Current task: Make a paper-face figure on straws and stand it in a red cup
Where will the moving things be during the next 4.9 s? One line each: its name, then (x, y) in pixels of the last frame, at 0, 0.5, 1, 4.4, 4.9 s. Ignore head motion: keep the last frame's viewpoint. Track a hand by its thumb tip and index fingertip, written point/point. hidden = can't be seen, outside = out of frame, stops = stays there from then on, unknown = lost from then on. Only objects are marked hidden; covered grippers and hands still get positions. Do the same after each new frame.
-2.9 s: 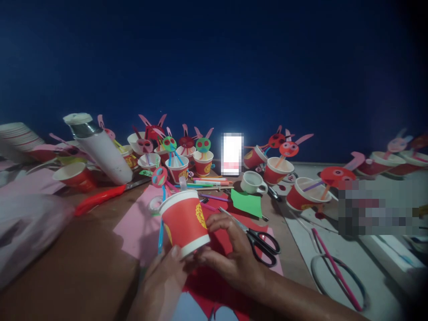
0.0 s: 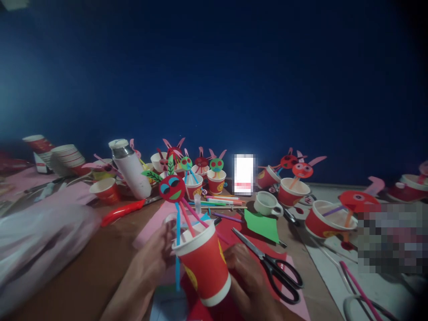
red cup with leaf-eared face on straws: (201, 259) (203, 241) (208, 246) hidden (193, 248)
left hand: (172, 251)/(173, 222) (194, 222)/(198, 216) (201, 227)/(205, 220) unknown
right hand: (224, 274)/(222, 277) (219, 275)/(225, 276) (213, 271)/(229, 281) unknown

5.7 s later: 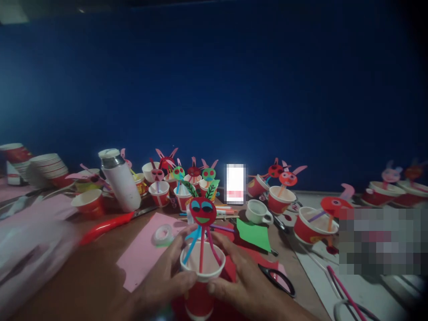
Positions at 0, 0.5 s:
red cup with leaf-eared face on straws: (201, 281) (205, 262)
left hand: (192, 269)/(196, 224) (206, 247)/(205, 223)
right hand: (209, 289)/(211, 232) (213, 256)/(213, 225)

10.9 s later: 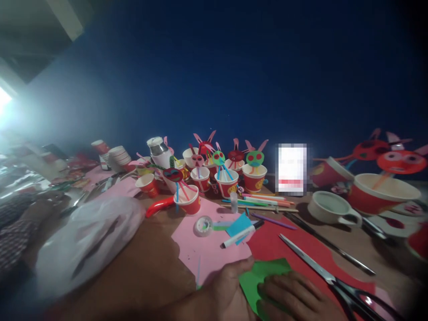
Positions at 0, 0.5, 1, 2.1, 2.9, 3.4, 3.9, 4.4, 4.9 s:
green paper piece: (263, 281) (277, 262) (276, 273) (268, 274) (307, 226) stops
left hand: (252, 257)/(269, 255) (245, 242)/(268, 242) (257, 286)/(269, 274) (234, 264)/(245, 268) (226, 245)/(230, 247) (238, 277)/(234, 268) (235, 272)/(234, 272) (235, 267)/(240, 265) (223, 233)/(226, 238)

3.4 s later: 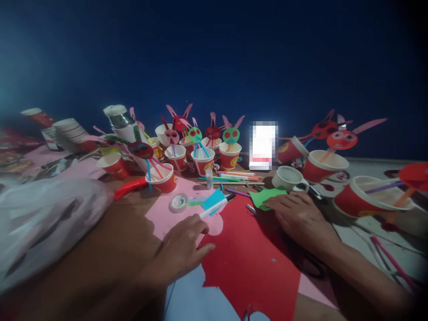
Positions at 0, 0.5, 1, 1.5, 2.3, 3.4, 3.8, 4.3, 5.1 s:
left hand: (210, 243)/(206, 237) (206, 239)/(205, 239) (207, 235)/(212, 233) (197, 207)/(200, 212) (205, 206)/(198, 208) (209, 206)/(203, 209) (208, 208)/(205, 200) (206, 208)/(204, 206) (213, 201)/(210, 199)
right hand: (277, 207)/(267, 207) (277, 208)/(268, 208) (277, 205)/(269, 204) (274, 208)/(269, 210) (274, 213)/(265, 215) stops

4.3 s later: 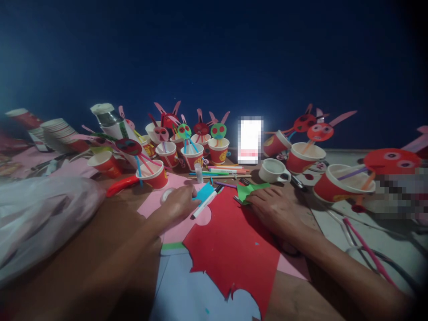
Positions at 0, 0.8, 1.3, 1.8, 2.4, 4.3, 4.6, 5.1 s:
small bright blue paper piece: (205, 193) (206, 190) (218, 229) (232, 259) (226, 249) (231, 250) stops
small clear glue bottle: (199, 174) (199, 174) (199, 174) (199, 174) (199, 174) (208, 245) (210, 251) (211, 244)
black-handled scissors: (261, 218) (261, 218) (261, 218) (261, 218) (261, 218) (253, 216) stops
left hand: (196, 201)/(194, 200) (202, 195)/(199, 193) (216, 228)/(217, 221) (225, 262)/(229, 250) (237, 315)/(232, 264) (212, 248)/(216, 237) (214, 252)/(218, 241) (211, 243)/(221, 229)
right hand: (256, 202)/(251, 204) (255, 202)/(251, 205) (254, 202)/(251, 205) (256, 203)/(253, 205) (255, 198)/(250, 198) (255, 216)/(254, 216) stops

